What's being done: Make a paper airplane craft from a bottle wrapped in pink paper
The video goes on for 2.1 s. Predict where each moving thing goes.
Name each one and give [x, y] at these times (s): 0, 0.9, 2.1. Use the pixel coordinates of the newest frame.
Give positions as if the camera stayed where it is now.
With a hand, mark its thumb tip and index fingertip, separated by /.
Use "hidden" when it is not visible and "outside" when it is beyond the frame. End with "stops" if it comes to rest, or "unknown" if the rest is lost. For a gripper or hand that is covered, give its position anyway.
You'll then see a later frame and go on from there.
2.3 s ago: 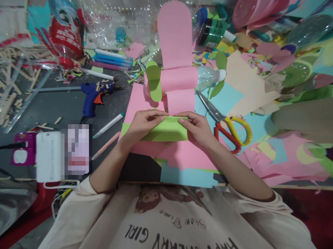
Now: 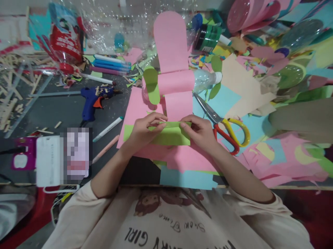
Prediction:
green paper sheet: [169, 135] [178, 133] [175, 127]
left hand: [165, 123]/[166, 122] [169, 126]/[168, 116] [163, 116]/[155, 116]
right hand: [179, 123]/[179, 128] [187, 116]/[186, 127] [223, 133]/[222, 121]

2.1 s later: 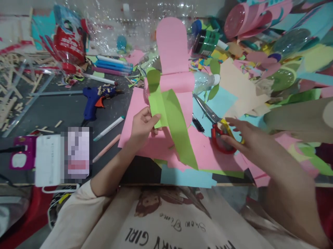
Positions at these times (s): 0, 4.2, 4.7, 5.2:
red and yellow scissors: [219, 124] hidden hidden [186, 155]
left hand: [165, 115]/[156, 116] [170, 122]/[161, 137] [169, 121]/[160, 133] [156, 116]/[153, 125]

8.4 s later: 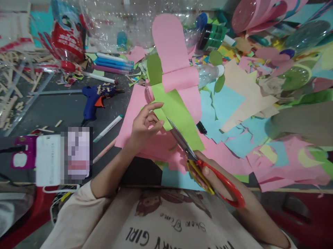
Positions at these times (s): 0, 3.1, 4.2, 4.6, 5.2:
green paper sheet: [181, 121] [180, 128] [190, 156] stops
narrow green paper strip: hidden [169, 123] [165, 115] [165, 115] [163, 118]
red and yellow scissors: [194, 159] [187, 154] [230, 130] [245, 123] [245, 123]
bottle airplane wrapped in pink paper: [180, 79] [180, 79] [180, 79] [180, 79] [175, 90]
left hand: [163, 122]/[161, 106] [174, 127]/[169, 114] [163, 122]/[165, 108] [159, 123]/[163, 108] [160, 122]/[161, 107]
right hand: [201, 170]/[194, 175] [196, 161]/[181, 161] unknown

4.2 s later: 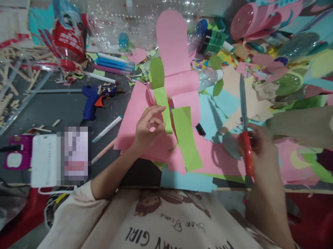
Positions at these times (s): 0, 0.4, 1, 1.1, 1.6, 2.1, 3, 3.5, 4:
narrow green paper strip: [166, 116] [165, 116] [164, 119] [165, 120] [174, 129] [192, 115] [196, 109] stops
red and yellow scissors: [229, 132] [243, 125] stops
blue hot glue gun: [95, 98] [95, 98] [95, 98] [95, 98] [95, 98] [95, 98] [75, 84] [152, 92] [161, 93]
bottle airplane wrapped in pink paper: [181, 83] [181, 83] [176, 92] stops
left hand: [163, 123]/[165, 109] [159, 124]/[164, 109] [160, 123]/[162, 109] [161, 124]/[163, 110] [172, 133]/[177, 118] [159, 118]/[161, 104] [100, 102]/[80, 94] [150, 111]/[141, 94] [155, 109]/[150, 97]

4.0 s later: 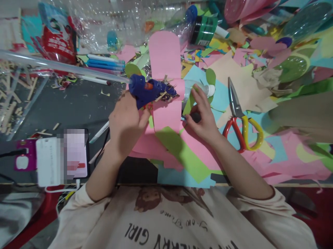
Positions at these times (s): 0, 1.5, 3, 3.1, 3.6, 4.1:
blue hot glue gun: [149, 91] [111, 94] [115, 93] [115, 94] [81, 96] [95, 99]
left hand: [146, 108]/[140, 95] [115, 115]/[101, 101] [116, 113]/[102, 98] [116, 114]/[104, 100] [99, 118]/[77, 101] [108, 105]/[96, 94]

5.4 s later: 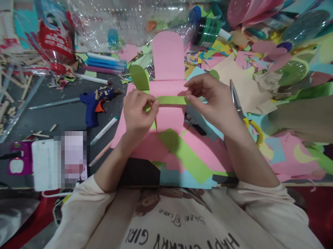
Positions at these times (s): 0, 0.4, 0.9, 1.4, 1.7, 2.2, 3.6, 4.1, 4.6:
left hand: [157, 101]/[153, 108] [156, 99]/[152, 104] [156, 100]/[151, 94] [167, 112]/[165, 102] [165, 112]/[166, 100] [164, 111]/[167, 97] [156, 110]/[159, 99] [162, 111]/[164, 100] [161, 110]/[164, 100]
right hand: [182, 95]/[179, 90] [182, 94]/[175, 91] [183, 90]/[179, 83] [172, 98]/[180, 74] [172, 98]/[180, 74] [172, 97]/[179, 76] [180, 95]/[180, 78] stops

